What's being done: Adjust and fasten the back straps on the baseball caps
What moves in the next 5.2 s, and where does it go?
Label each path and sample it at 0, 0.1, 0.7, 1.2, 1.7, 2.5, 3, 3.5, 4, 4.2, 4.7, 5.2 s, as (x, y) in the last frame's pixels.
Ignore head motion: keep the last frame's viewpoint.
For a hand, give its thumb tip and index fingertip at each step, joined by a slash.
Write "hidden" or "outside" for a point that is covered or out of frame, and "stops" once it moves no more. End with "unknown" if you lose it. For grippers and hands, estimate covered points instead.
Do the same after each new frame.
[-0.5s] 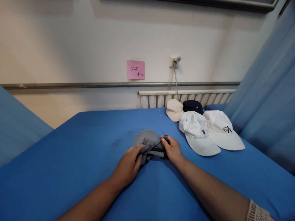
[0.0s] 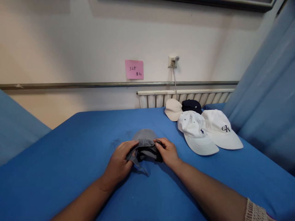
left hand: (134, 153)/(140, 143) (137, 157)/(143, 146) (135, 148)/(139, 144) (127, 142)/(138, 145) (136, 145)/(136, 144) (137, 147)/(135, 147) (138, 147)/(135, 146) (138, 148)/(136, 147) (138, 148)/(136, 147) (138, 149)/(136, 148) (138, 149)/(136, 148) (140, 151)/(138, 150)
right hand: (156, 143)/(153, 142) (156, 144)/(152, 142) (155, 144)/(151, 147) (156, 143)/(153, 145) (155, 145)/(152, 142) (155, 144)/(154, 145) (155, 145)/(157, 147) (155, 145)/(158, 148) (151, 151)/(155, 153) (150, 153)/(154, 151) (153, 150)/(151, 146) (152, 151)/(156, 149)

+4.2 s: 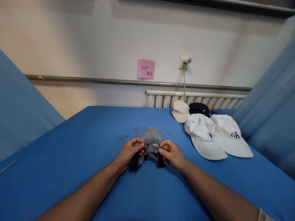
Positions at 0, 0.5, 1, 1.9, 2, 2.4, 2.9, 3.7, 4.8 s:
left hand: (147, 144)/(144, 143) (146, 144)/(144, 143) (149, 147)/(146, 146) (151, 151)/(149, 150) (151, 150)/(148, 149) (151, 150)/(148, 149) (151, 150)/(148, 149) (142, 142)/(139, 143) (153, 154)/(148, 159)
right hand: (158, 150)/(161, 148) (161, 146)/(158, 144) (160, 148)/(164, 147) (162, 148)/(162, 144) (163, 145)/(165, 144) (167, 145)/(169, 146) (166, 149)/(163, 145) (165, 142)/(163, 141) (156, 157)/(155, 152)

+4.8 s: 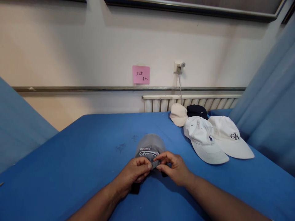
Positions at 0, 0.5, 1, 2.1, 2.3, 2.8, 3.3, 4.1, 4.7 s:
left hand: (154, 165)/(149, 170) (156, 166)/(151, 171) (156, 167)/(154, 169) (155, 172)/(155, 170) (155, 172)/(156, 169) (155, 170)/(153, 168) (155, 171)/(155, 167) (152, 160)/(149, 165) (152, 161)/(148, 166)
right hand: (157, 167)/(156, 161) (157, 171)/(154, 165) (157, 168)/(156, 163) (162, 160)/(162, 161) (163, 160)/(163, 160) (165, 159)/(164, 161) (163, 159)/(164, 158) (160, 165)/(159, 159) (155, 173)/(155, 166)

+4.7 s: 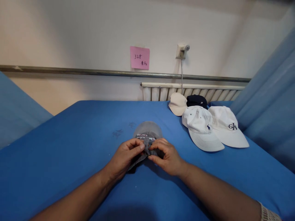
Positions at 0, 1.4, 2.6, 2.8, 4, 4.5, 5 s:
left hand: (146, 146)/(142, 151) (147, 146)/(144, 148) (147, 159)/(147, 155) (147, 156)/(143, 160) stops

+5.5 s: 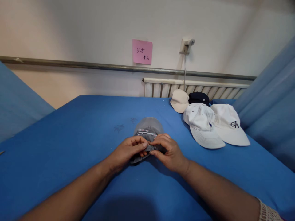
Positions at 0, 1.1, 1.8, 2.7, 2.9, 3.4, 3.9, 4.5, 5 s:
left hand: (150, 145)/(147, 149) (149, 147)/(147, 147) (151, 146)/(145, 147) (152, 153)/(156, 144) (151, 151)/(155, 145) (152, 152)/(150, 148) (150, 150)/(149, 147) (149, 149)/(149, 145) (150, 149)/(153, 144)
right hand: (151, 153)/(150, 146) (151, 151)/(151, 145) (152, 150)/(156, 145) (155, 145)/(156, 148) (154, 145)/(157, 148) (154, 147)/(156, 149) (156, 143)/(159, 147) (157, 144)/(161, 147) (158, 139)/(161, 144)

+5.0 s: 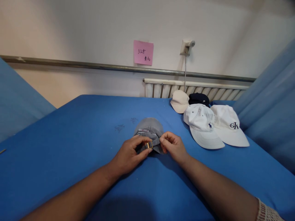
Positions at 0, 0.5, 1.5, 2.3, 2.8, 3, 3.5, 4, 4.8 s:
gray baseball cap: (148, 138) (149, 138) (149, 138) (149, 138) (149, 140) (147, 146) (147, 146) (144, 151) (142, 162)
left hand: (150, 149)/(153, 144) (151, 151)/(153, 144) (150, 148)/(153, 142) (149, 147)/(148, 143) (144, 140)/(145, 137) (140, 136)/(140, 134) (137, 137)/(139, 137) (135, 134)/(138, 132) (138, 141)/(141, 137)
right hand: (159, 139)/(161, 144) (153, 148)/(156, 150) (152, 153)/(153, 145) (150, 156)/(151, 151) (161, 139)/(158, 137) (160, 135)/(160, 135) (159, 144)/(156, 143) (161, 140)/(158, 137) (163, 135)/(161, 130)

